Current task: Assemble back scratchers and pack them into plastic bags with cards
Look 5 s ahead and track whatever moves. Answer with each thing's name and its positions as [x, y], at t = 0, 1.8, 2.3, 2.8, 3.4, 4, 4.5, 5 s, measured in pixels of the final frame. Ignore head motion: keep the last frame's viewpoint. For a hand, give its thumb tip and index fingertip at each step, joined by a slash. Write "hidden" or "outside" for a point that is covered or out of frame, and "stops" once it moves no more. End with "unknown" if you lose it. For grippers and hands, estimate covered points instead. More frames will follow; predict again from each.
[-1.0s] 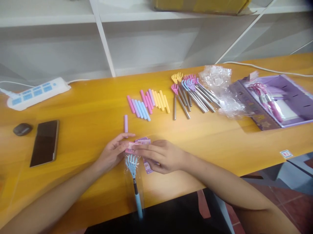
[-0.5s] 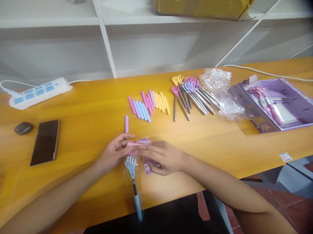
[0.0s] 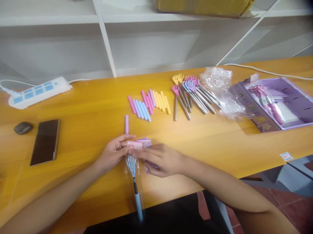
blue back scratcher in clear bag with pink card: [134, 183] [140, 162] [139, 160] [135, 169] [137, 158] outside [312, 96] [295, 98]
left hand: [133, 148]/[136, 138] [140, 163]/[140, 150] [139, 162]/[141, 149] [137, 161]/[138, 149] [127, 146]/[123, 138] [124, 142]/[131, 136] [126, 143]/[133, 138] [128, 146]/[135, 142]

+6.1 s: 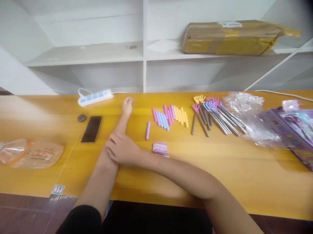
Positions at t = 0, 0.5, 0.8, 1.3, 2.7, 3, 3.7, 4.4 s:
left hand: [133, 101]/[133, 102] [138, 105]/[139, 106] [139, 106]/[141, 108] stops
right hand: [107, 150]/[110, 147] [84, 193]/[92, 182] [97, 167]/[104, 162] [90, 184]/[100, 174] [89, 187]/[97, 176] outside/[73, 218] [74, 228]/[76, 213] [97, 175]/[102, 169]

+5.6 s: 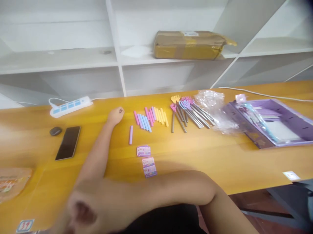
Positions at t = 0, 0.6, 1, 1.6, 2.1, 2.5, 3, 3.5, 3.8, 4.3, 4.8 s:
purple handle grip: [131, 135] [129, 130] [131, 131] [133, 128] [136, 133] [136, 134] [135, 134] [134, 132] stops
telescopic back scratcher with purple claw: hidden hidden [199, 111] [212, 99] [163, 127] [161, 128] [159, 128] [158, 125] stops
left hand: [124, 112]/[124, 114] [132, 127]/[128, 131] [133, 130]/[130, 131] [135, 128]/[135, 126] [138, 133]/[144, 131] [138, 133]/[143, 132] [138, 134]/[142, 133] [137, 132]/[140, 130] [137, 132]/[141, 131] [137, 131]/[139, 129] [136, 131]/[139, 129]
right hand: [76, 229]/[82, 219] [204, 113]/[204, 112] [199, 115]/[199, 117] [202, 107]/[201, 111] [166, 123]/[161, 126] [163, 124]/[157, 129] [161, 126]/[162, 140] [178, 118]/[168, 119] [176, 118]/[170, 123] [174, 118]/[171, 129] [173, 118]/[169, 127]

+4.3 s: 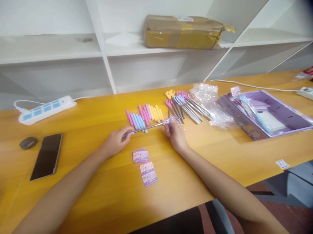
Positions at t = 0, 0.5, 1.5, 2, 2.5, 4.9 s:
purple handle grip: [126, 135] [126, 135] [125, 136] [124, 135] [122, 134] [126, 147]
telescopic back scratcher with purple claw: [153, 126] [153, 126] [151, 129] [144, 127] [138, 128] [208, 108]
left hand: [130, 135]/[133, 132] [130, 135]/[133, 132] [130, 135]/[131, 134] [129, 134]/[130, 133] [128, 133]/[130, 132] [135, 146]/[125, 153]
right hand: [171, 117]/[168, 129] [171, 118]/[166, 128] [167, 122]/[159, 128] [154, 121]/[150, 133] [145, 123]/[144, 137] unknown

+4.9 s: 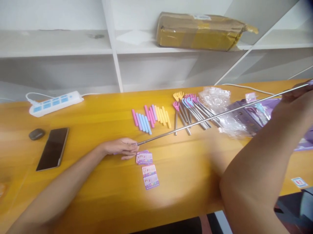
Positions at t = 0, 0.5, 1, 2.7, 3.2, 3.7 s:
purple handle grip: [130, 147] [130, 147] [128, 143] [132, 153] [131, 152] [133, 150]
telescopic back scratcher with purple claw: [223, 114] [221, 115] [136, 130] [229, 131] [231, 125] [192, 107]
left hand: [139, 147]/[129, 152] [138, 146]/[128, 152] [135, 140]/[129, 147] [140, 170]/[129, 156] [139, 166]/[128, 157] [143, 159]/[131, 154]

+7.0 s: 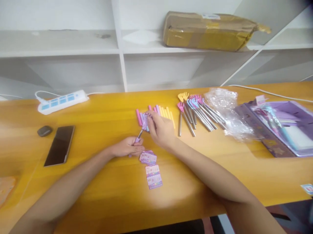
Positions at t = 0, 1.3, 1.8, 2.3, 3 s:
purple handle grip: [135, 144] [135, 144] [134, 145] [137, 149] [180, 130]
telescopic back scratcher with purple claw: [142, 130] [143, 127] [143, 129] [149, 135] [188, 113]
clear plastic bag: hidden [242, 125] [241, 106] [137, 146] [130, 132]
left hand: [145, 149]/[135, 146] [145, 144]/[135, 143] [144, 144]/[136, 143] [144, 156]/[147, 149] [135, 126]/[137, 133]
right hand: [148, 120]/[145, 115] [234, 114]/[246, 119] [251, 91]/[248, 83] [144, 150]/[148, 141] [183, 124]/[175, 130]

